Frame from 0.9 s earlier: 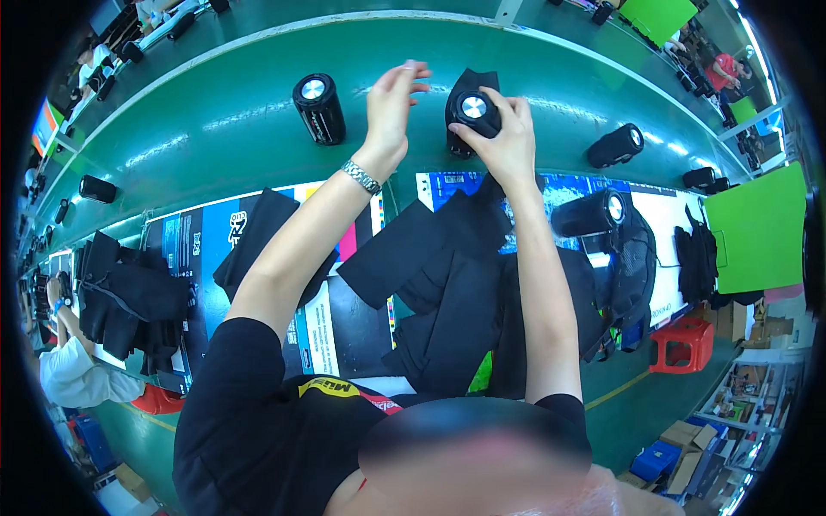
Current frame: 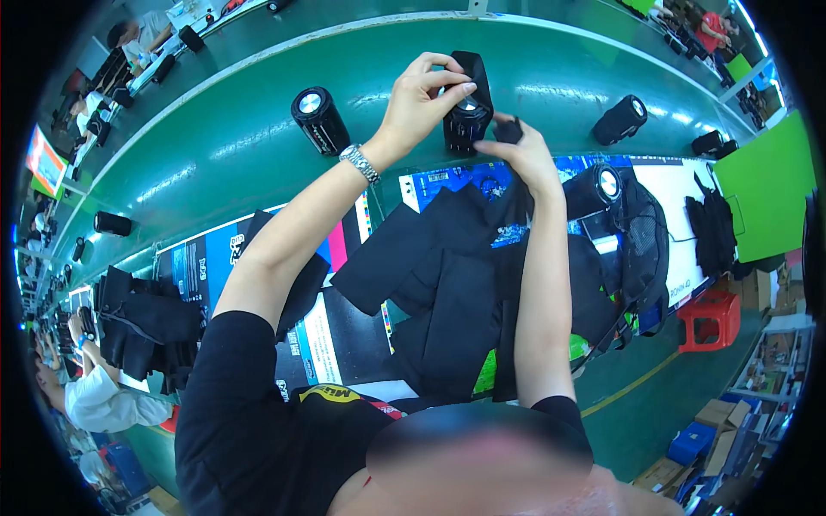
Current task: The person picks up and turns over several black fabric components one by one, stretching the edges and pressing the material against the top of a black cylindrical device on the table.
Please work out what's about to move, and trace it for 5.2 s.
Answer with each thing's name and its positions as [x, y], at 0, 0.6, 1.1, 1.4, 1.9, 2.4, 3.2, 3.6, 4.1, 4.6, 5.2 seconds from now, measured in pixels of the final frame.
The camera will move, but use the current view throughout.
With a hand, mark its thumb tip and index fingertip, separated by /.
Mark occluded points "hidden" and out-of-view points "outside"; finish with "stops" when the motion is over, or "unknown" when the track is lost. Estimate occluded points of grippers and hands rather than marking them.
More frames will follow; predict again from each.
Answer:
black cylindrical speaker: [466, 123] [492, 115] [528, 133] stops
black cylindrical speaker: [320, 121] [320, 121] [320, 121] [320, 121] [320, 121] [320, 121] [320, 121] [320, 121] [320, 121] [320, 121] [406, 138]
black fabric piece: [472, 74] [496, 89] hidden hidden hidden hidden hidden hidden hidden hidden hidden
black fabric piece: hidden hidden hidden hidden [353, 244] [336, 216] [358, 282] [380, 236] [441, 96] [395, 116] [420, 112]
long black fabric strip: [514, 200] [497, 168] [508, 152] [453, 204] [397, 259] [406, 282] [415, 317] [454, 305] [469, 209] [440, 167] [458, 169]
left hand: [464, 88]/[465, 80] [469, 67]/[497, 92] [445, 85]/[462, 96] [419, 153]/[439, 156] [329, 220]/[337, 212] [295, 211]/[313, 198] [353, 267]/[367, 248] [357, 171]/[371, 171] [411, 62]/[409, 68] [368, 110]/[375, 113] [407, 85]/[421, 94]
right hand: [480, 140]/[493, 117] [515, 83]/[509, 89] [555, 78]/[561, 94] [471, 138]/[480, 123] [403, 224]/[402, 208] [429, 207]/[429, 221] [365, 270]/[365, 239] [436, 186]/[430, 176] [461, 63]/[466, 65] [412, 96]/[426, 95] [444, 100]/[446, 112]

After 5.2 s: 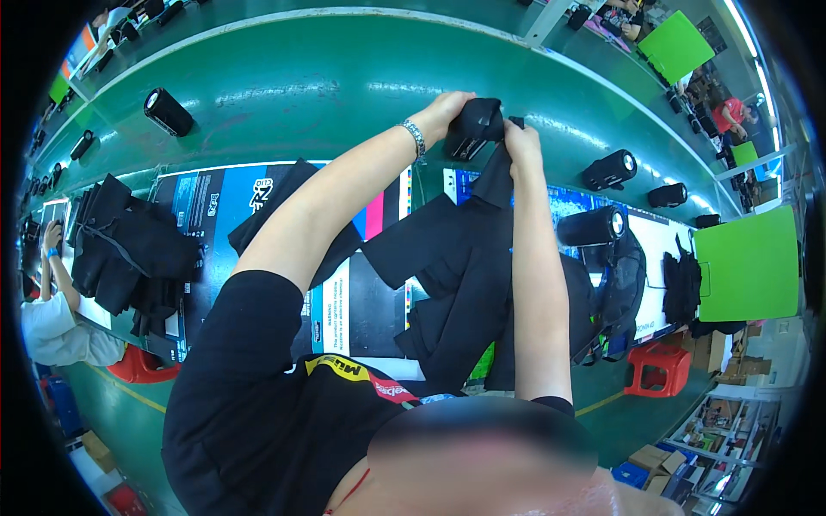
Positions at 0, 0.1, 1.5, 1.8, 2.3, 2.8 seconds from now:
black cylindrical speaker: [465, 139] [483, 144] [461, 111] [433, 115] [458, 119] [505, 132]
black fabric piece: [479, 120] [487, 118] [452, 105] [447, 90] [465, 89] [490, 94]
long black fabric strip: [494, 181] [501, 192] [486, 199] [461, 196] [467, 187] [477, 184]
left hand: [477, 93]/[486, 105] [485, 111]/[492, 125] [372, 67]/[399, 76] [456, 75]/[461, 69] [463, 89]/[457, 83] [494, 96]/[488, 89]
right hand: [504, 118]/[499, 128] [514, 129]/[508, 138] [467, 120]/[494, 92] [439, 126]/[476, 102] [450, 111]/[492, 108] [459, 104]/[492, 108]

